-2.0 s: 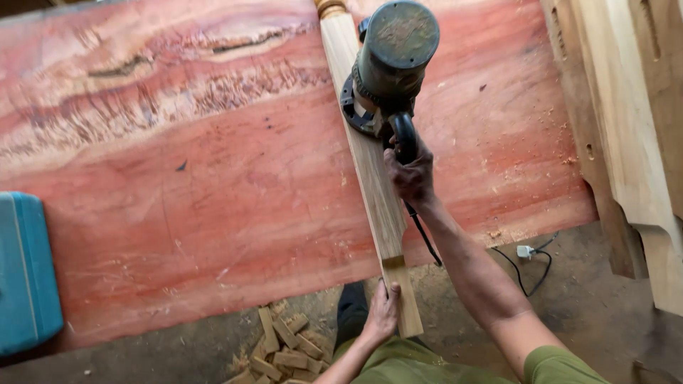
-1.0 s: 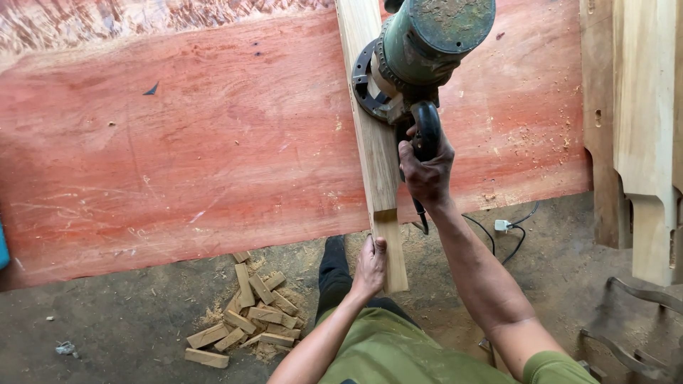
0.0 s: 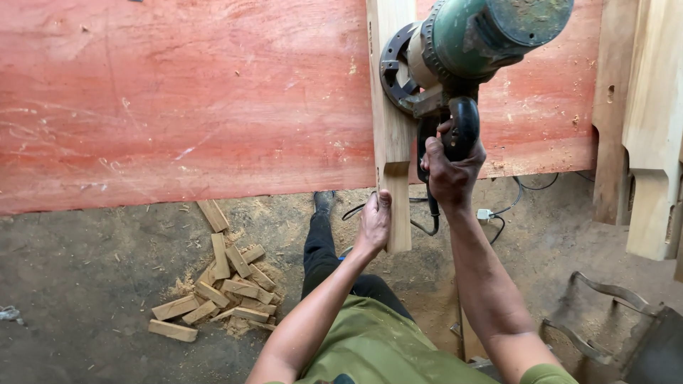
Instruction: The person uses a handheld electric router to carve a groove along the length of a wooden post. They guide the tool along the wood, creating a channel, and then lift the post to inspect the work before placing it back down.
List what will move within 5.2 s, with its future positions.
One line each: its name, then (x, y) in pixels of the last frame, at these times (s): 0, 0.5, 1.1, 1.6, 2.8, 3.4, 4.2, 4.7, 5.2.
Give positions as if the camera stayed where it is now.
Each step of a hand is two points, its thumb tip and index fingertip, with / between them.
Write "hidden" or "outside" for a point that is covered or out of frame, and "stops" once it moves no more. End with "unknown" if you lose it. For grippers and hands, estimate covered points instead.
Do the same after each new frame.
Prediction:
green electric router: (457, 53) (456, 88) (446, 129) (444, 137) (435, 152) (434, 163) (435, 174) (435, 169) (431, 164)
wooden post with turned end: (392, 123) (389, 139) (387, 155) (389, 158) (385, 162) (384, 166) stops
left hand: (384, 191)/(389, 211) (376, 194)/(399, 199) (377, 202)/(397, 208) (375, 206)/(395, 213) stops
right hand: (430, 138)/(436, 131) (430, 167)/(436, 161) (424, 193)/(431, 187) (422, 201)/(430, 195) (417, 216)/(424, 210) (419, 229)/(427, 223) (419, 238)/(426, 233) (422, 233)/(428, 228) (417, 224)/(424, 218)

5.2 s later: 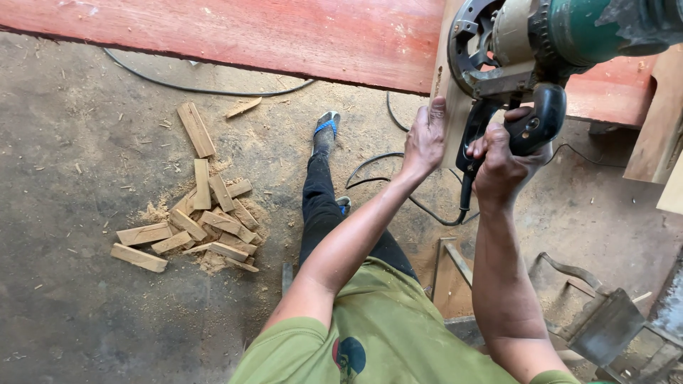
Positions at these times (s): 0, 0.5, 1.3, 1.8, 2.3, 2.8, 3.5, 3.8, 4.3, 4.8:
green electric router: (539, 41) (544, 30) (555, 25) (559, 18) outside outside outside outside outside outside
wooden post with turned end: (443, 73) (447, 68) (451, 67) (451, 63) (448, 45) outside stops
left hand: (440, 95)/(444, 120) (440, 95)/(443, 120) (438, 106)/(440, 123) (437, 103)/(440, 123) (440, 100)/(439, 114) (339, 31)/(337, 35) (284, 5)/outside stops
right hand: (492, 124)/(505, 115) (491, 114)/(507, 102) (524, 110)/(531, 99) (530, 99)/(543, 88) (530, 82)/(538, 74) (526, 65)/(537, 54) (519, 46)/(527, 33) (514, 37)/(523, 24) outside outside

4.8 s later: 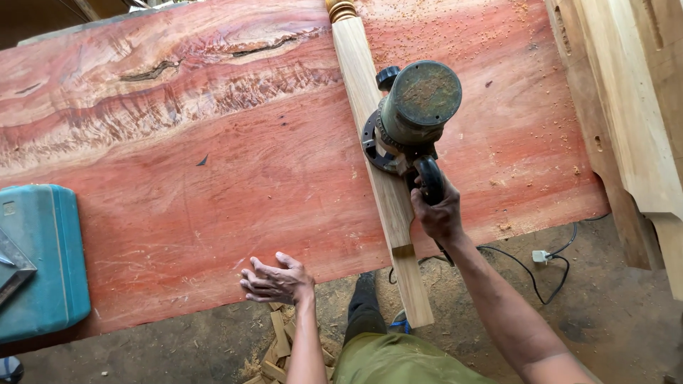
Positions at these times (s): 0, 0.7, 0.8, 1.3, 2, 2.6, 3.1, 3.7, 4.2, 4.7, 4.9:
green electric router: (410, 119) (404, 102) (401, 98) (397, 84) (394, 67) (389, 55) (386, 42) (382, 33) (378, 27) (374, 23) (373, 21)
right hand: (415, 191)/(416, 184) (412, 171)/(411, 165) (410, 168)/(409, 161) (405, 154)/(404, 148) (401, 137)/(399, 129) (398, 124)/(395, 116) (395, 114)/(394, 106) (392, 102)/(390, 93) (389, 93)/(387, 84) (386, 85)/(385, 76) (386, 82)/(383, 72)

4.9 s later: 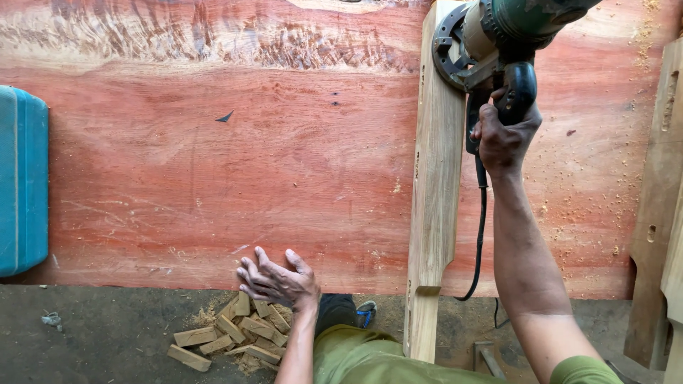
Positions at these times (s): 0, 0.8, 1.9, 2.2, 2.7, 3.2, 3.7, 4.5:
green electric router: (506, 30) (501, 22) (496, 24) (495, 20) (494, 12) (561, 14) (638, 285) (649, 352)
wooden post with turned end: (439, 155) (439, 155) (439, 155) (439, 155) (439, 155) (439, 155) (439, 155) (461, 167)
left hand: (288, 251)/(259, 250) (289, 250)/(259, 249) (287, 251)/(257, 250) (287, 251)/(257, 250) (288, 250)/(258, 250) (288, 253)/(259, 252) (383, 324)/(369, 316) (479, 346)/(432, 326)
right hand: (485, 107)/(488, 96) (488, 93)/(492, 82) (491, 68)/(499, 65) (494, 63)/(499, 58) (494, 52)/(500, 46) (533, 80)/(542, 70) (603, 356)/(613, 349) outside

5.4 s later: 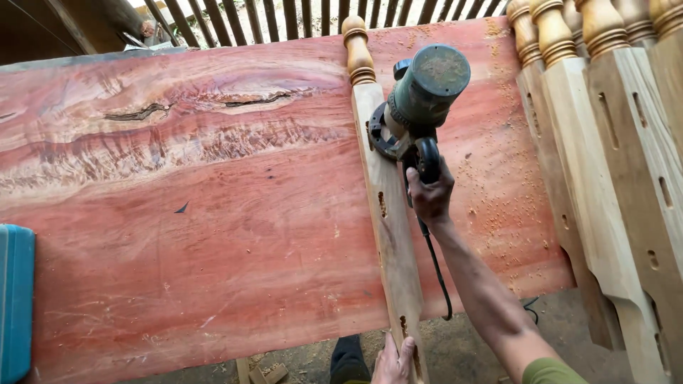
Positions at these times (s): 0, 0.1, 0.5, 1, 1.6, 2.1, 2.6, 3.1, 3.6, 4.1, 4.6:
green electric router: (416, 105) (412, 88) (396, 59) (395, 55) (398, 70) (402, 81) (405, 101) (411, 131) (415, 159) (420, 185) (428, 208)
wooden post with turned end: (384, 194) (385, 194) (387, 186) (387, 186) (389, 188) (388, 191) (386, 194) (385, 203) (387, 218) (390, 234) (391, 246)
left hand: (410, 336)/(399, 334) (412, 335)/(394, 329) (416, 339)/(404, 329) (415, 338)/(401, 331) (416, 338)/(402, 337) (414, 338)/(399, 333) (410, 338)/(403, 338) (407, 340)/(404, 332) (410, 338)/(402, 337) (411, 336)/(406, 342) (408, 338)/(406, 346)
right hand: (412, 167)/(417, 164) (407, 153)/(413, 152) (398, 113)/(405, 113) (399, 113)/(401, 111) (400, 126)/(404, 123) (399, 141)/(404, 138) (401, 164)/(404, 161) (407, 195)/(409, 191) (414, 219)/(415, 213) (418, 241)/(419, 235) (424, 272)/(424, 265)

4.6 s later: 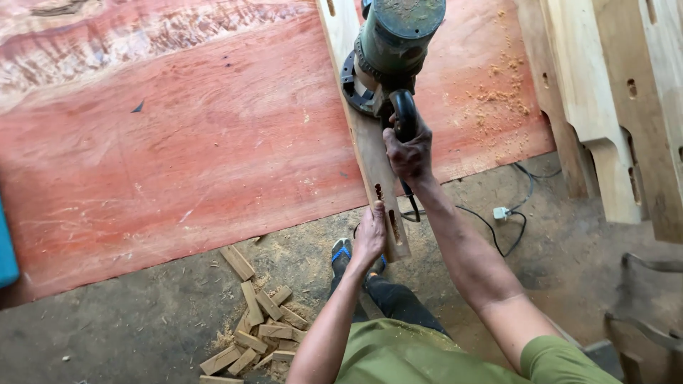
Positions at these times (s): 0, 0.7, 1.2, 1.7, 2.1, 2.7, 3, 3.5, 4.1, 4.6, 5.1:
green electric router: (391, 53) (403, 111) (403, 149) (411, 173) (411, 183) (422, 205) (425, 218) (428, 243) (433, 262) (438, 270) (441, 270)
wooden post with turned end: (363, 123) (363, 159) (367, 174) (369, 171) (366, 170) (374, 164) (376, 178) (376, 205) (377, 234) stops
left hand: (380, 198)/(383, 217) (377, 217)/(388, 231) (377, 219)/(380, 232) (378, 218)/(380, 231) (379, 218)/(381, 232) (382, 224)/(386, 230) (369, 231)/(386, 229) (354, 238)/(388, 232) (345, 251)/(387, 236) (342, 255)/(386, 238) (342, 257)/(387, 237)
right hand: (393, 131)/(392, 122) (399, 184)/(400, 177) (400, 213)/(403, 207) (404, 237)/(405, 232) (404, 249)/(405, 243) (417, 270)/(420, 265) (421, 284)/(424, 279) (423, 303)/(427, 299) (429, 318)/(433, 314) (433, 331)/(436, 326) (435, 333)/(439, 324)

